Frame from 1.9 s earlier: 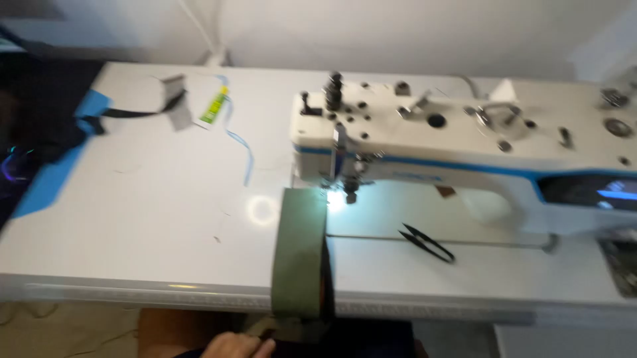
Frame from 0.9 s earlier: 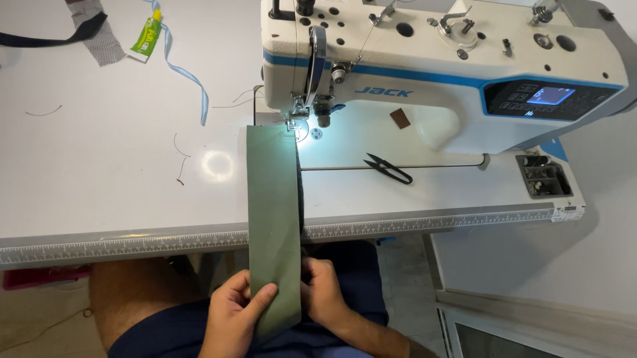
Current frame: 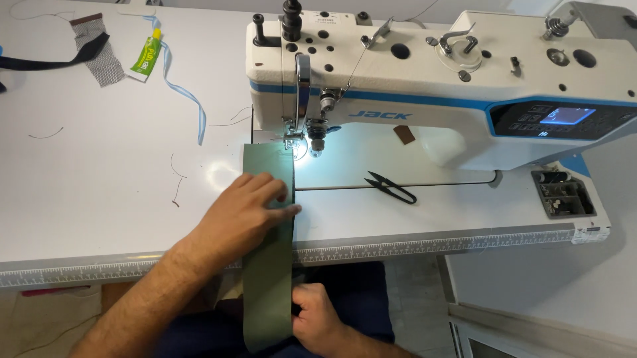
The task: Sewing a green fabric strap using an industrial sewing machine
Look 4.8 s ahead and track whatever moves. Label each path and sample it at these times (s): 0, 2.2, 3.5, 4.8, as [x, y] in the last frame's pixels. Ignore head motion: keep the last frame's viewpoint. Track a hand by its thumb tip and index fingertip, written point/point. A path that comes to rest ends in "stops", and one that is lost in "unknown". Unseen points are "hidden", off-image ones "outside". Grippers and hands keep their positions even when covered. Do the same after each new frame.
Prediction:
green fabric strap: [269, 254] [275, 237] stops
left hand: [276, 214]/[296, 207] [291, 203]/[289, 179] stops
right hand: [272, 308]/[289, 314] outside [310, 186]/[314, 158] [309, 187]/[317, 155]

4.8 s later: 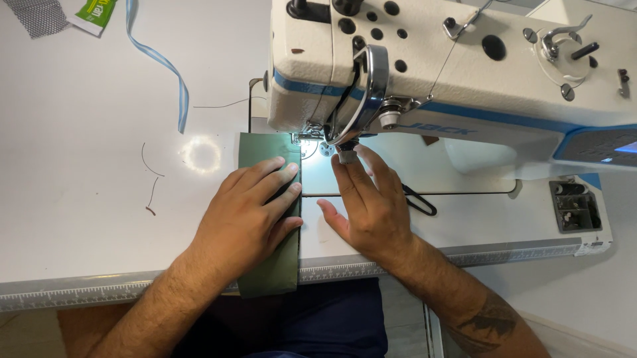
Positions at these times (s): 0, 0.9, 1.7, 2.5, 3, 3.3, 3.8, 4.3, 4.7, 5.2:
green fabric strap: [279, 256] [279, 255] [286, 239] [288, 219] [287, 205] [287, 203] [283, 195] [286, 196] [288, 189] [281, 176]
left hand: [300, 216]/[299, 186] [300, 217]/[300, 187] [304, 254]/[296, 209] [313, 243]/[295, 181] [302, 260]/[289, 210] [306, 264]/[293, 207] [307, 256]/[292, 191] [304, 231]/[292, 170] [290, 236]/[275, 191] [300, 250]/[290, 203]
right hand: [320, 196]/[335, 160] [319, 206]/[318, 182] [312, 225]/[305, 202] [308, 221]/[300, 179] [318, 218]/[313, 202] [311, 228]/[301, 205] [308, 221]/[300, 190] [315, 209]/[307, 179] [317, 215]/[310, 201] [316, 218]/[309, 206]

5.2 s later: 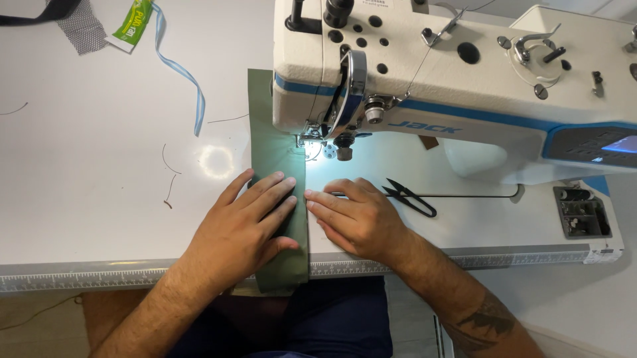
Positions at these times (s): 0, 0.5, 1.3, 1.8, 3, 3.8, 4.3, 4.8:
green fabric strap: [284, 173] [283, 173] [283, 173] [284, 160] [282, 162] [283, 158] [280, 155] [277, 145]
left hand: [301, 242]/[292, 199] [303, 247]/[293, 198] [304, 224]/[295, 170] [308, 241]/[297, 185] [306, 227]/[294, 167] [310, 252]/[298, 188] [312, 245]/[296, 181] [310, 223]/[295, 163]
right hand: [315, 211]/[308, 200] [313, 220]/[305, 203] [308, 213]/[303, 178] [317, 209]/[313, 193] [309, 214]/[303, 178] [314, 221]/[308, 197] [310, 219]/[305, 191] [306, 217]/[303, 175]

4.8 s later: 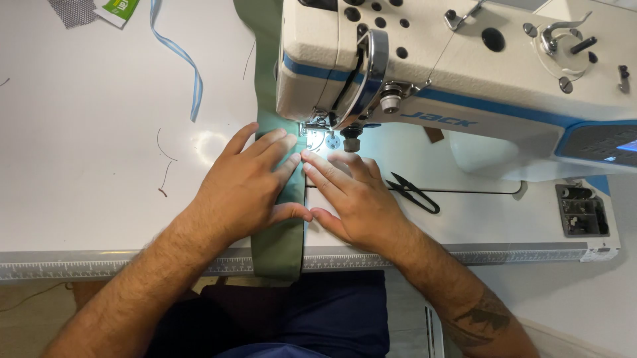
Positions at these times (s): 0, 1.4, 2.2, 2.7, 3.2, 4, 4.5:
green fabric strap: [280, 134] [282, 142] [282, 148] [282, 146] [280, 141] [284, 145] [267, 131]
left hand: [312, 216]/[297, 154] [312, 238]/[297, 183] [295, 232]/[285, 198] [311, 254]/[295, 200] [311, 234]/[297, 176] [275, 202]/[284, 194] [287, 215]/[293, 188]
right hand: [308, 210]/[306, 166] [311, 209]/[307, 177] [323, 201]/[318, 189] [314, 216]/[305, 194] [311, 211]/[305, 173] [326, 199]/[319, 183] [314, 210]/[303, 186]

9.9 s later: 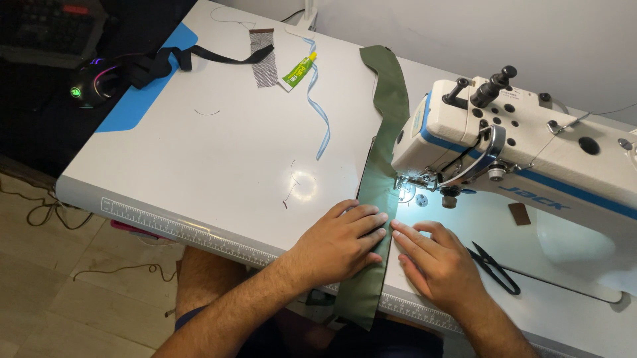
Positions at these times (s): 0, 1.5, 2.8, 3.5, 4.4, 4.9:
left hand: [381, 257]/[382, 231] [381, 259]/[383, 231] [383, 258]/[384, 230] [389, 254]/[387, 232] [390, 249]/[388, 222] [398, 282]/[391, 237]

